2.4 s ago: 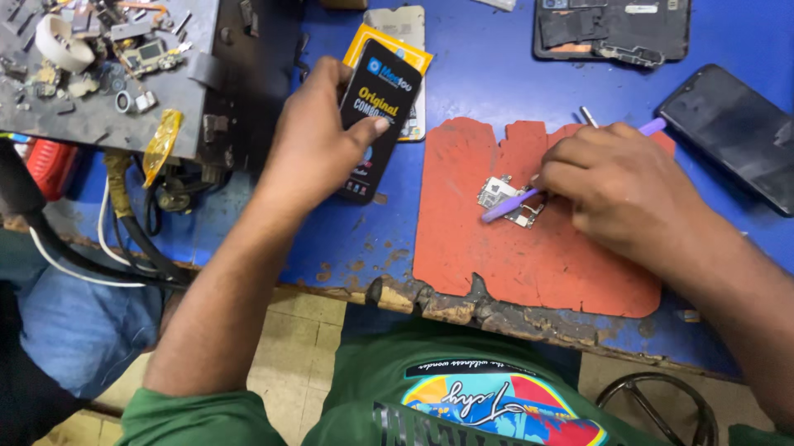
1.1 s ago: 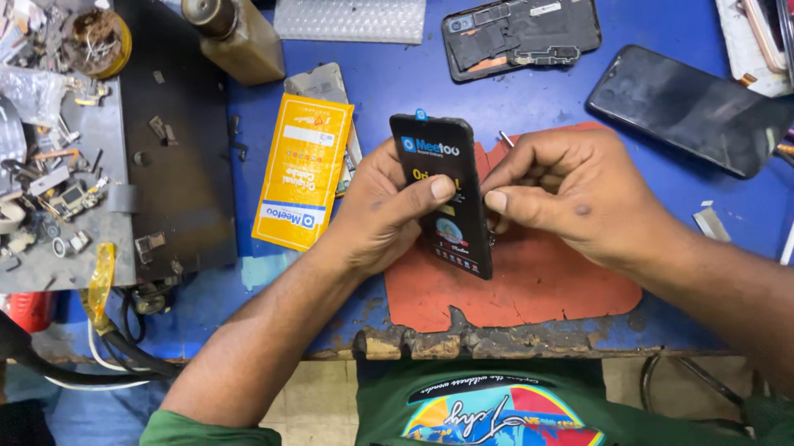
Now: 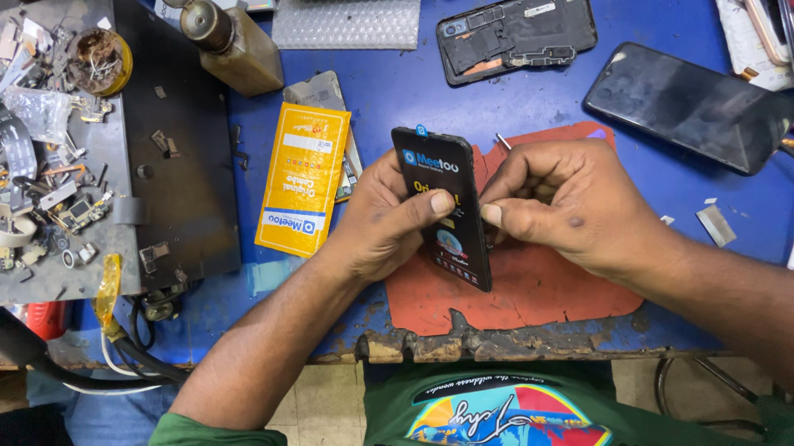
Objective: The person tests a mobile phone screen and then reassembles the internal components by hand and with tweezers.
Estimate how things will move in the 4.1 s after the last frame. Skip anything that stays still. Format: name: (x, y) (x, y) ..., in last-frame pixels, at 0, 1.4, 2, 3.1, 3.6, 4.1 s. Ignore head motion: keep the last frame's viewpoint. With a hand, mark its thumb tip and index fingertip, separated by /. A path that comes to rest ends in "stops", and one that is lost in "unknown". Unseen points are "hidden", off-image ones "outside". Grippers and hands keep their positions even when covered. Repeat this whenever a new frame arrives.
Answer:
phone with Meetoo screen film: (443, 207) (444, 210) (443, 211) (419, 170) (429, 162) (397, 153)
left hand: (445, 199)/(451, 165) (443, 200)/(448, 167) (443, 198)/(447, 164) (426, 170)/(418, 146) (342, 153)/(462, 124) (320, 138)/(438, 123)
right hand: (493, 213)/(491, 212) (489, 216)/(488, 213) (492, 216)/(489, 215) (470, 215)/(463, 188) (473, 207)/(456, 172) (468, 250)/(436, 222)

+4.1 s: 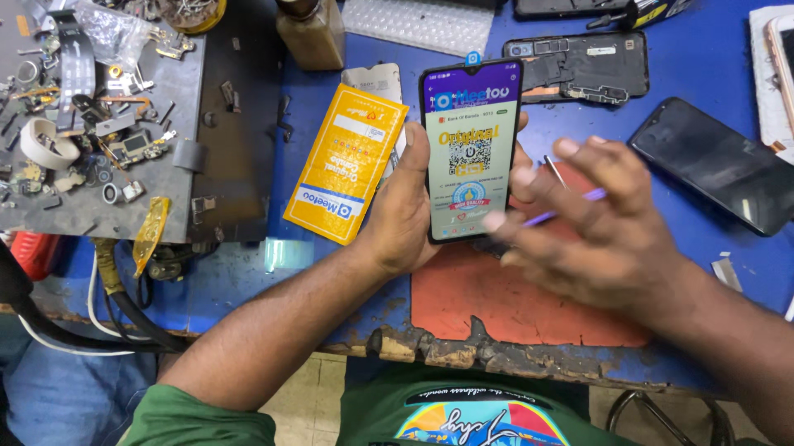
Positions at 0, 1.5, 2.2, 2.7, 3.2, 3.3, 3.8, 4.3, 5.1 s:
phone with Meetoo screen film: (471, 151) (464, 150) (461, 151) (464, 150) (497, 171) (502, 175) (482, 169) (493, 171) (469, 159)
left hand: (404, 120)/(511, 131) (395, 122)/(499, 124) (392, 124)/(502, 125) (395, 122)/(503, 127) (436, 150)/(516, 153) (440, 156)/(511, 152) (419, 147)/(512, 143) (436, 150)/(510, 150) (402, 130)/(508, 139)
right hand: (510, 258)/(496, 225) (493, 260)/(472, 232) (514, 230)/(533, 224) (531, 221)/(517, 218) (482, 254)/(484, 189) (480, 252)/(480, 187) (505, 241)/(509, 183) (481, 259)/(474, 205) (515, 245)/(498, 217)

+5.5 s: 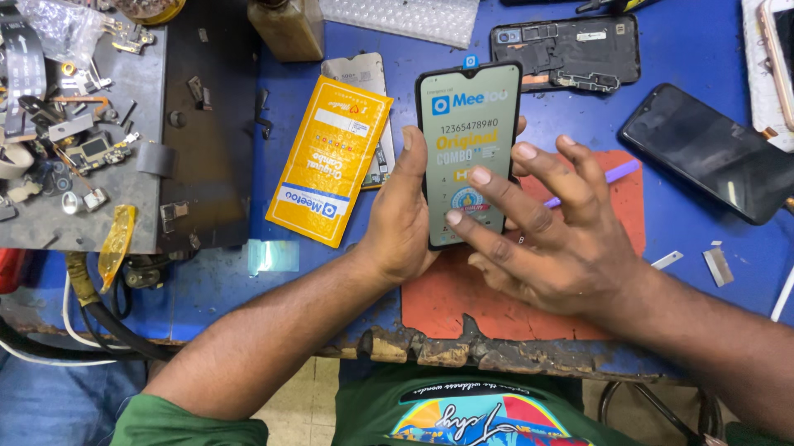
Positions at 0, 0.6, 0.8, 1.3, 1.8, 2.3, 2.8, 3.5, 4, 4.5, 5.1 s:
phone with Meetoo screen film: (468, 155) (442, 137) (440, 137) (449, 144) (487, 171) (460, 144) (443, 132) (452, 144) (478, 162) (477, 162) (443, 138)
left hand: (400, 127)/(500, 122) (368, 109)/(486, 112) (366, 107)/(483, 110) (379, 114)/(491, 121) (424, 149)/(505, 159) (385, 117)/(495, 120) (368, 110)/(479, 99) (382, 119)/(484, 124) (416, 134)/(510, 145) (415, 135)/(507, 153) (371, 110)/(484, 113)
right hand: (477, 256)/(458, 223) (511, 247)/(491, 229) (502, 258)/(479, 235) (511, 236)/(486, 217) (499, 238)/(498, 164) (500, 232)/(500, 193) (469, 262)/(448, 222) (498, 229)/(495, 185) (499, 237)/(500, 166) (497, 230)/(509, 162) (515, 245)/(490, 231)

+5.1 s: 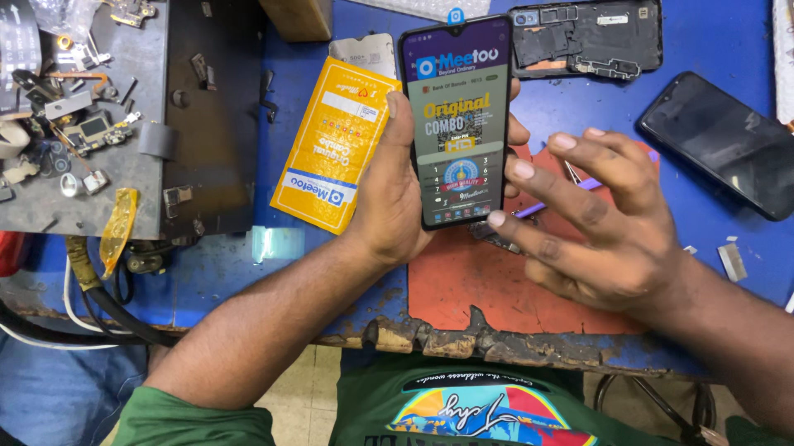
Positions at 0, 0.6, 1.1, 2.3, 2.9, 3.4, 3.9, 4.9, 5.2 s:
phone with Meetoo screen film: (458, 123) (490, 150) (496, 156) (485, 144) (489, 146) (477, 140) (469, 134) (479, 140) (477, 139)
left hand: (382, 90)/(502, 96) (426, 120)/(524, 129) (432, 122)/(527, 149) (425, 121)/(507, 123) (424, 121)/(499, 121) (408, 109)/(513, 117) (392, 104)/(512, 110) (409, 110)/(510, 119) (408, 112)/(513, 111)
right hand: (529, 238)/(503, 223) (530, 222)/(502, 199) (561, 174)/(575, 108) (495, 238)/(484, 194) (481, 255)/(469, 210) (531, 220)/(506, 205) (536, 222)/(511, 209) (513, 241)/(484, 221) (508, 248)/(479, 222)

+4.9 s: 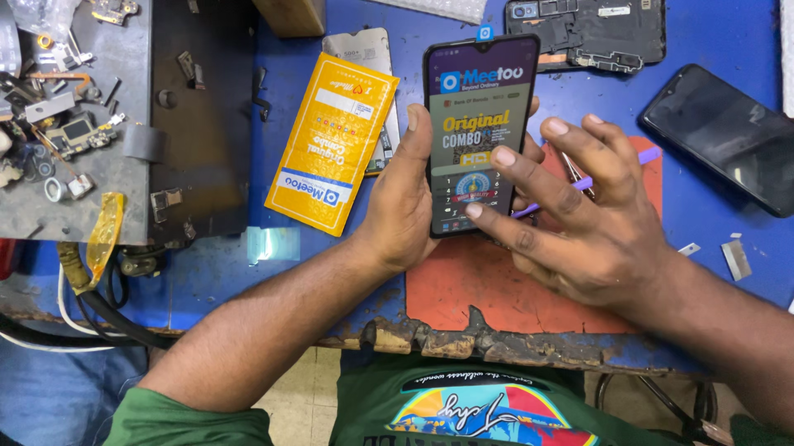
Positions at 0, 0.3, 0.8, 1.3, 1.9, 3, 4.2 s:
left hand: (405, 107)/(510, 115) (404, 109)/(513, 106) (395, 105)/(511, 110) (393, 104)/(507, 107) (407, 110)/(512, 117) (421, 118)/(501, 118) (401, 112)/(510, 117)
right hand: (514, 239)/(483, 220) (509, 247)/(479, 221) (537, 228)/(503, 212) (535, 226)/(508, 217) (524, 222)/(483, 204) (499, 238)/(466, 209) (548, 219)/(515, 197)

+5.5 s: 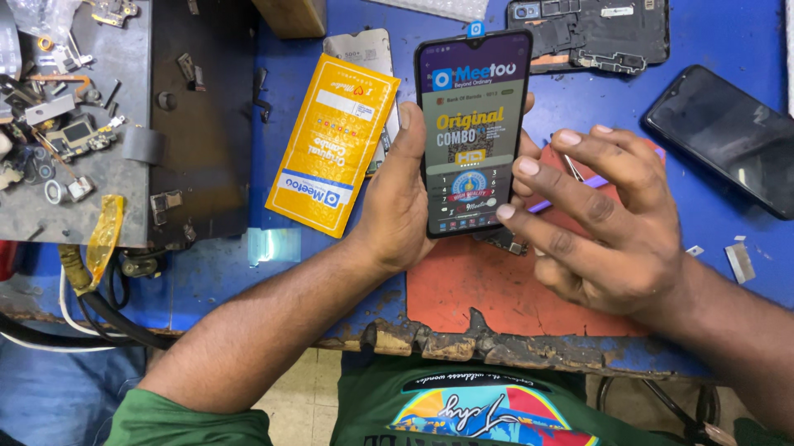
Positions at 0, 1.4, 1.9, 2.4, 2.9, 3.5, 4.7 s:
phone with Meetoo screen film: (471, 134) (447, 128) (497, 146) (510, 206) (482, 270) (504, 256) (501, 263)
left hand: (399, 105)/(512, 113) (468, 143)/(498, 87) (518, 170)/(559, 117) (368, 91)/(422, 54) (501, 194)/(520, 148) (511, 269)/(534, 253) (512, 287)/(528, 272)
right hand: (542, 233)/(510, 214) (539, 223)/(524, 178) (532, 210)/(516, 181) (589, 226)/(576, 198) (533, 308)/(518, 270) (605, 269)/(603, 258) (627, 83)/(633, 72)

